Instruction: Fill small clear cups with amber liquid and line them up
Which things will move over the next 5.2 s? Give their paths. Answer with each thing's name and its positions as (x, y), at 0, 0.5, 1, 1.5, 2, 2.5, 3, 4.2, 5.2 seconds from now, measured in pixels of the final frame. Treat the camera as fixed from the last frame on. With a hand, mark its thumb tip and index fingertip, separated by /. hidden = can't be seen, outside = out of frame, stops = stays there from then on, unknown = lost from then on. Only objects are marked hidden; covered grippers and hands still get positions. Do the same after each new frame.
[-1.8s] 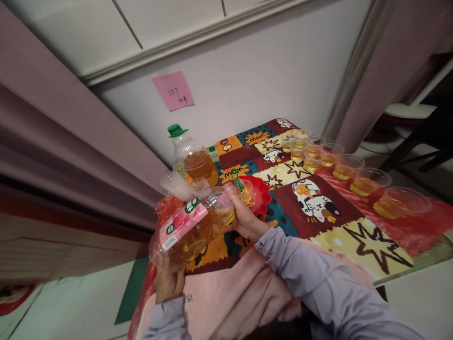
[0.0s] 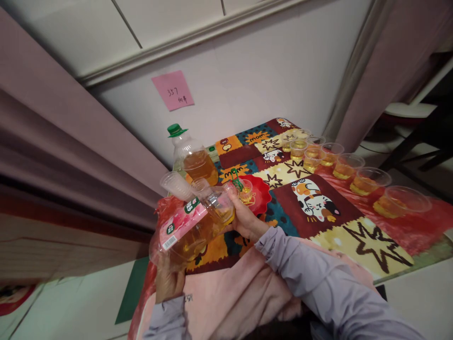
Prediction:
large plastic bottle with pink label: (194, 224) (199, 224) (196, 228) (204, 220) (196, 223) (192, 225) (193, 226) (187, 229) (186, 229)
small clear plastic cup: (246, 193) (246, 193) (246, 193) (246, 193) (246, 193) (246, 193) (246, 193) (244, 185) (320, 161)
left hand: (170, 241)/(166, 227) (171, 240)/(170, 228) (150, 252)/(145, 233) (206, 249)/(183, 214) (200, 250)/(173, 216) (194, 248)/(165, 221) (194, 250)/(162, 223) (188, 247)/(160, 220) (187, 246)/(159, 219)
right hand: (228, 188)/(210, 201) (224, 192)/(216, 196) (213, 204)/(213, 195) (218, 203)/(208, 203) (261, 179)/(265, 176) (271, 193)/(268, 193) (268, 188)/(272, 189) (240, 189)/(245, 173) (315, 171)/(321, 155)

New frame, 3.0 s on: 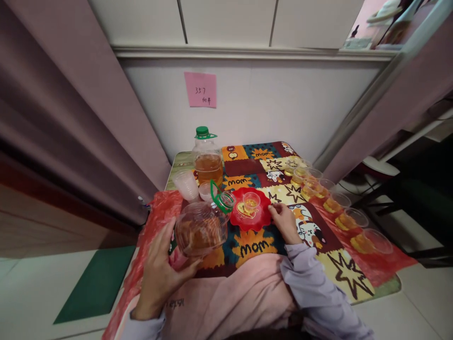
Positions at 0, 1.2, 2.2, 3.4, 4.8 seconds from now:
small clear plastic cup: (251, 203) (253, 199) (318, 193) (320, 196) (321, 204)
left hand: (196, 253)/(172, 220) (191, 249)/(169, 217) (189, 248)/(167, 215) (190, 249)/(166, 216) (200, 263)/(173, 228)
right hand: (270, 205)/(271, 206) (248, 201)/(254, 187) (312, 200)/(318, 187) (314, 199)/(321, 184) unknown

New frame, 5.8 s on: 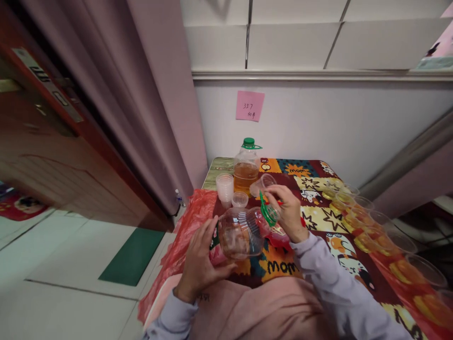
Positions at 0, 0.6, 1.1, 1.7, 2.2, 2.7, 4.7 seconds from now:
large plastic bottle with pink label: (239, 234) (234, 228) (237, 225) (250, 228) (235, 229) (240, 230) (232, 233)
small clear plastic cup: (263, 186) (276, 216) (281, 218) stops
left hand: (229, 259)/(217, 219) (228, 252)/(213, 214) (231, 250)/(217, 213) (243, 260)/(226, 214) (195, 236)/(199, 229) (204, 238)/(202, 227) (203, 231)/(208, 223)
right hand: (266, 194)/(262, 195) (280, 221)/(277, 222) (297, 209)/(281, 206) (265, 235)/(259, 210) (265, 228)/(259, 207) (267, 225)/(261, 208) (272, 219)/(257, 211)

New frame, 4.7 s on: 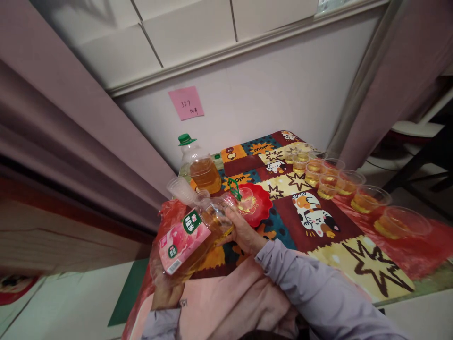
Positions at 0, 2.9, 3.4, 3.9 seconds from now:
left hand: (163, 245)/(174, 234) (169, 255)/(170, 235) stops

